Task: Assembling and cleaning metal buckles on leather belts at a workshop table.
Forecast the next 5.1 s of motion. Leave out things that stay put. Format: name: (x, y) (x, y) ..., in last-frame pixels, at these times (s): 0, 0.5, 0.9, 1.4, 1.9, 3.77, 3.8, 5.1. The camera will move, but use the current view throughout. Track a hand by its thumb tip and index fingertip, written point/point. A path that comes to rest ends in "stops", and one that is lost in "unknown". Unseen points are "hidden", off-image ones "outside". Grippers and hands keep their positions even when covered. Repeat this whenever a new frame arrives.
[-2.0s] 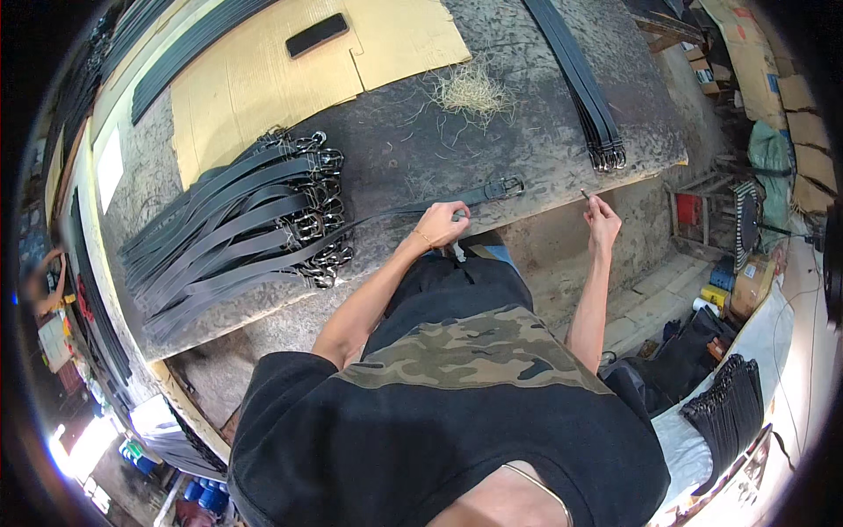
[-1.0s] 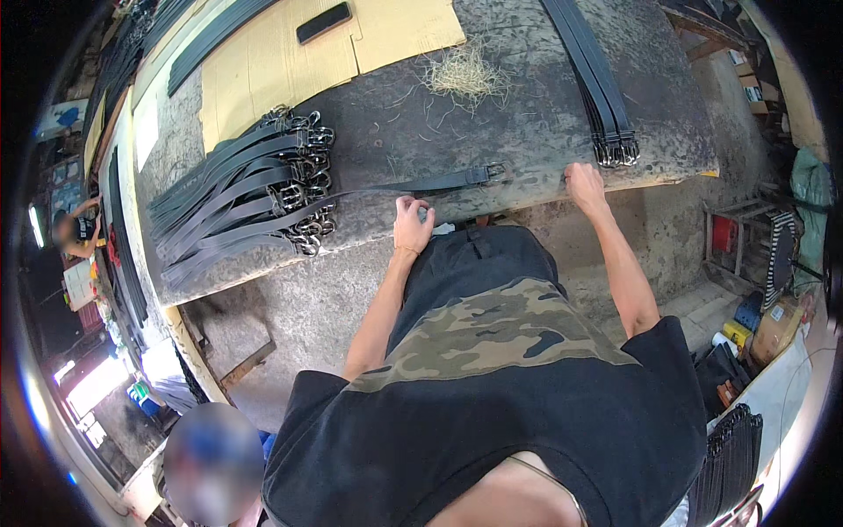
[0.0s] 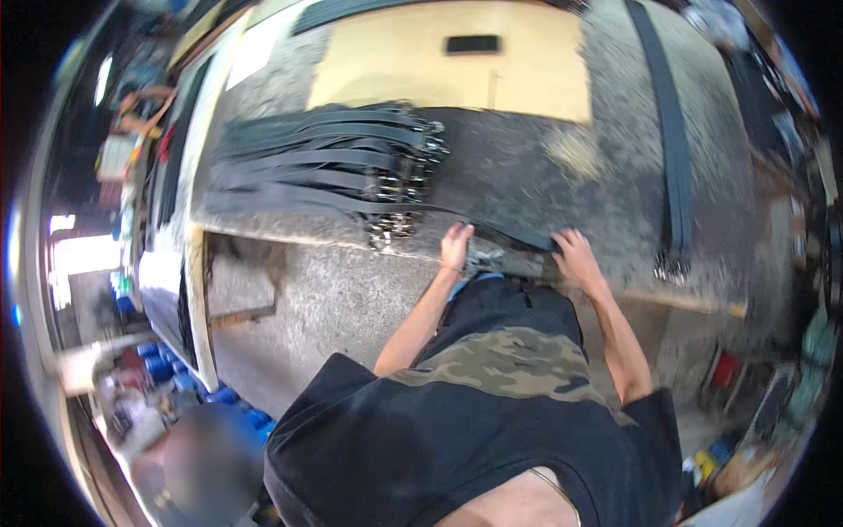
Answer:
black leather belt with metal buckle: (399, 207) (407, 227) (500, 156) (715, 104) (720, 128) (686, 105) stops
gray cloth: (477, 256) (370, 249) (252, 82) outside hidden (637, 84) (637, 85) (636, 77)
left hand: (469, 225)/(462, 222) (361, 213)/(373, 205) (250, 21)/(265, 11) unknown
right hand: (556, 253)/(555, 238) (620, 310)/(615, 309) (667, 322)/(662, 319) (699, 277)/(698, 274) (683, 259)/(684, 257) (677, 268)/(678, 266) stops

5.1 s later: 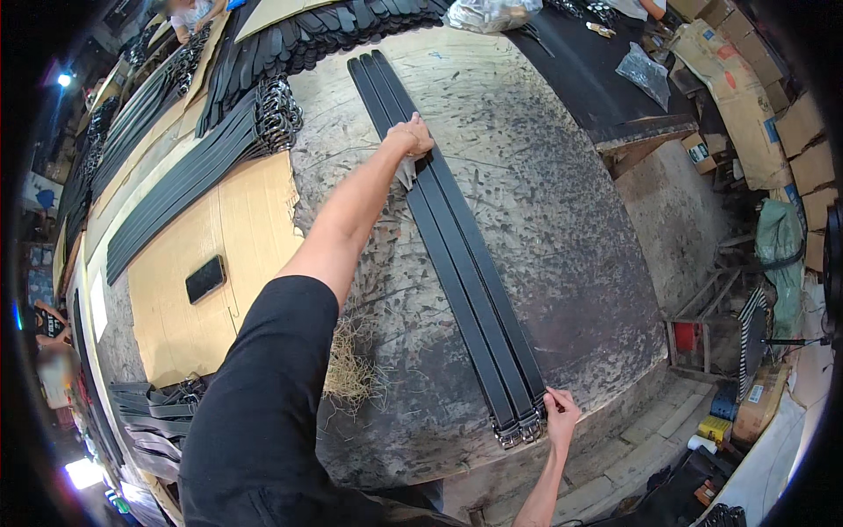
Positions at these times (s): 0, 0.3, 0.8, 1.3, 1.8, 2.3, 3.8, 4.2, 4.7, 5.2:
black leather belt with metal buckle: (458, 206) (462, 210) (458, 206) (481, 235) (523, 295) (531, 327) (430, 427) stops
gray cloth: (407, 171) (415, 177) (408, 171) (415, 176) hidden hidden (261, 510) (273, 485) (303, 456) (280, 384)
thin green stick with glowing tip: hidden hidden hidden hidden hidden hidden hidden (488, 450) (463, 444) (487, 448)
left hand: (431, 141)/(419, 119) (429, 144)/(423, 120) (431, 144)/(427, 118) (439, 172)/(445, 159) (453, 330)/(516, 317) (450, 333)/(509, 324) (282, 511)/(265, 490) (288, 491)/(279, 474) (313, 474)/(308, 462) (276, 397)/(271, 386)
right hand: (545, 396)/(549, 388) (545, 397)/(548, 389) (546, 396)/(549, 390) (545, 398)/(546, 393) (544, 397)/(545, 388) (538, 394)/(541, 386) (488, 437)/(493, 433) (489, 451)/(493, 442) (466, 450)/(470, 440) (484, 454)/(485, 445)

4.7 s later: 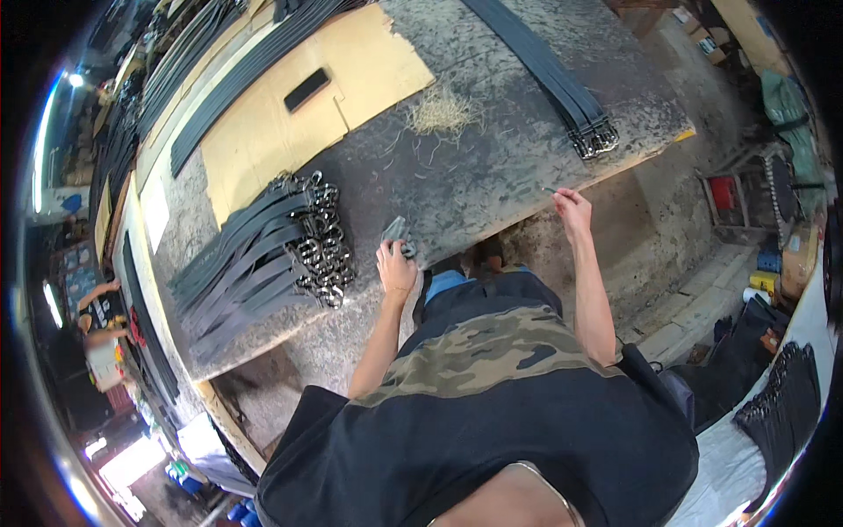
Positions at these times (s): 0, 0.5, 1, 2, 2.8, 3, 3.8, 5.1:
gray cloth: (396, 236) (391, 119) (391, 223) (430, 224) (357, 159) (385, 209) (398, 157) (384, 203)
thin green stick with glowing tip: (551, 190) (572, 193) (564, 189) (546, 180) (589, 216) (576, 210) (565, 211) (524, 196)
left hand: (407, 259)/(402, 243) (384, 136)/(381, 125) (390, 228)/(377, 220) (448, 253)/(448, 228) (367, 162)/(341, 154) (400, 208)/(375, 206) (395, 169)/(395, 157) (367, 199)/(365, 193)
right hand: (555, 194)/(555, 187) (571, 198)/(570, 195) (550, 197)/(552, 194) (556, 182)/(557, 182) (592, 223)/(593, 220) (581, 212)/(583, 210) (572, 216)/(574, 213) (524, 200)/(528, 196)

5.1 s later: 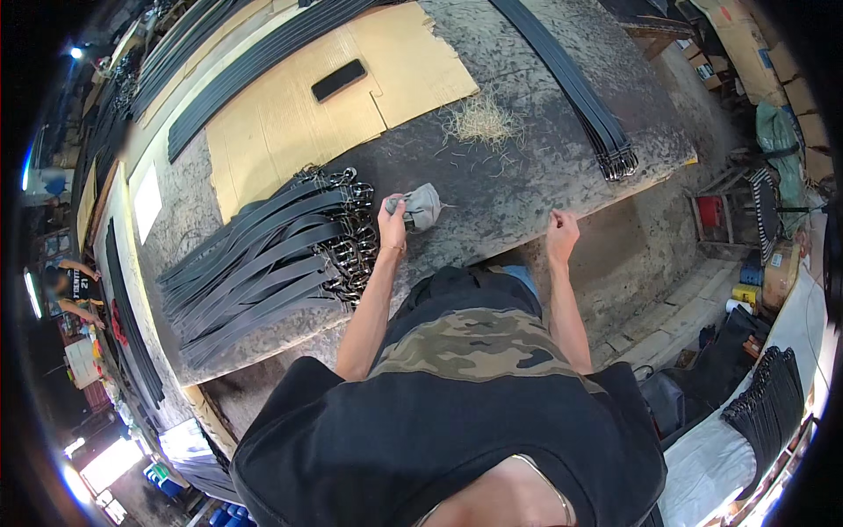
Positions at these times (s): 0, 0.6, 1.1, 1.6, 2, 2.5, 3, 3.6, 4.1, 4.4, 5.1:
black leather belt with metal buckle: hidden hidden hidden hidden hidden hidden (256, 318) (248, 324) (320, 303) (346, 300) (413, 267)
gray cloth: (420, 207) (450, 196) (378, 274) (358, 278) (343, 281) (326, 284) (330, 280) (318, 286) (462, 245) (475, 231) (472, 243)
thin green stick with glowing tip: (553, 211) (538, 190) (574, 215) (561, 202) (545, 211) (523, 204) (498, 198) (486, 191) (518, 168) (559, 186) (518, 183)
left hand: (403, 201)/(401, 195) (436, 206)/(433, 187) (377, 247)/(365, 247) (324, 258)/(312, 242) (328, 269)/(318, 246) (331, 290)/(316, 274) (331, 291)/(319, 277) (325, 294)/(319, 274) (463, 253)/(455, 232) (485, 235)/(475, 222) (482, 212)/(484, 208)
right hand: (553, 215)/(556, 211) (539, 196)/(536, 193) (580, 217)/(576, 215) (565, 206)/(560, 204) (548, 215)/(543, 213) (537, 207)/(534, 206) (502, 203)/(499, 201) (490, 198)/(487, 195) (523, 179)/(520, 175) (563, 193)/(561, 189) (525, 191)/(522, 184)

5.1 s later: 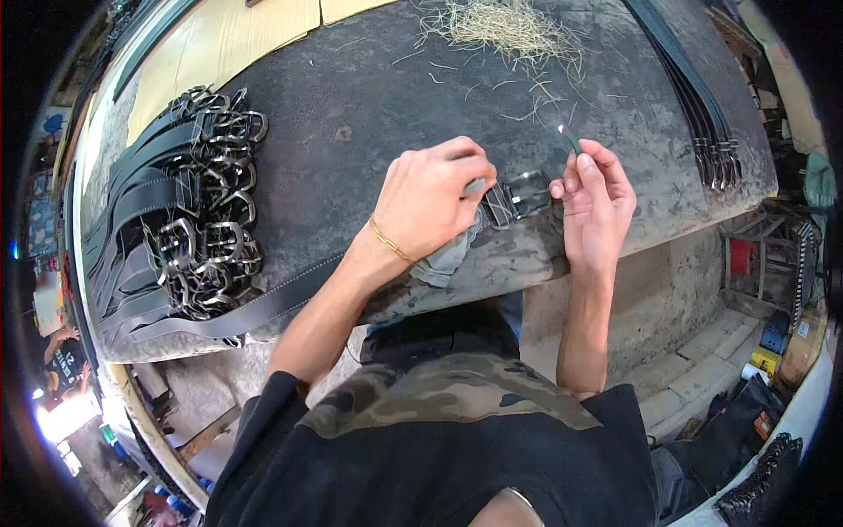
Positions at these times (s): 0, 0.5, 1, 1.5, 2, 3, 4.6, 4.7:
black leather belt with metal buckle: (300, 289) (305, 293) (325, 277) (324, 275) (307, 292) (299, 296) (305, 284) (302, 284)
gray cloth: (448, 253) (472, 257) (474, 250) (474, 251) (464, 243) (397, 275) (469, 243) (465, 243)
thin green stick with glowing tip: (570, 140) (537, 161) (519, 191) (516, 192) (552, 158) (597, 139) (502, 221) (496, 220)
left hand: (481, 189)/(486, 181) (491, 204)/(490, 199) (486, 217)/(490, 208) (488, 217)/(490, 209) (476, 172)/(474, 167) (492, 230)/(499, 221) (479, 229)/(472, 214) (478, 228)/(468, 214)
right hand: (583, 160)/(580, 144) (555, 166)/(553, 161) (533, 197)/(542, 193) (533, 199)/(537, 193) (565, 168)/(563, 166) (611, 160)/(607, 142) (516, 231)/(521, 223) (513, 233)/(516, 224)

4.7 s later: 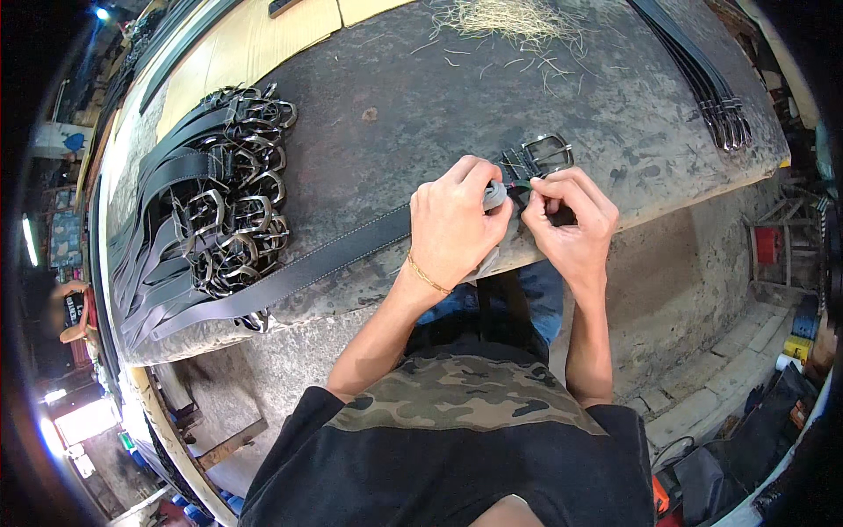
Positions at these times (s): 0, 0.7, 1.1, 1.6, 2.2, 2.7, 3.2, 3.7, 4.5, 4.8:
black leather belt with metal buckle: (329, 257) (318, 261) (331, 256) (332, 255) (330, 254) (328, 258) (326, 259) (324, 259) (315, 264) (308, 269)
gray cloth: (493, 211) (470, 199) (486, 243) (484, 246) (488, 237) (489, 235) (489, 235) (489, 236) (483, 229) (471, 134)
thin green stick with glowing tip: (522, 184) (574, 156) (552, 169) (549, 171) (587, 150) (519, 157) (514, 159) (514, 157) (527, 156) (572, 141)
left hand: (505, 196)/(494, 182) (488, 116)/(483, 87) (524, 188)/(505, 153) (521, 188)/(506, 154) (499, 185)/(509, 174) (485, 178)/(481, 165) unknown
right hand: (539, 197)/(541, 185) (586, 165)/(587, 154) (568, 179)/(570, 170) (565, 181)/(568, 171) (597, 163)/(598, 151) (536, 172)/(537, 159) (534, 173)/(535, 160) (534, 172)/(534, 160) (543, 162)/(543, 149) (580, 140)/(585, 123)

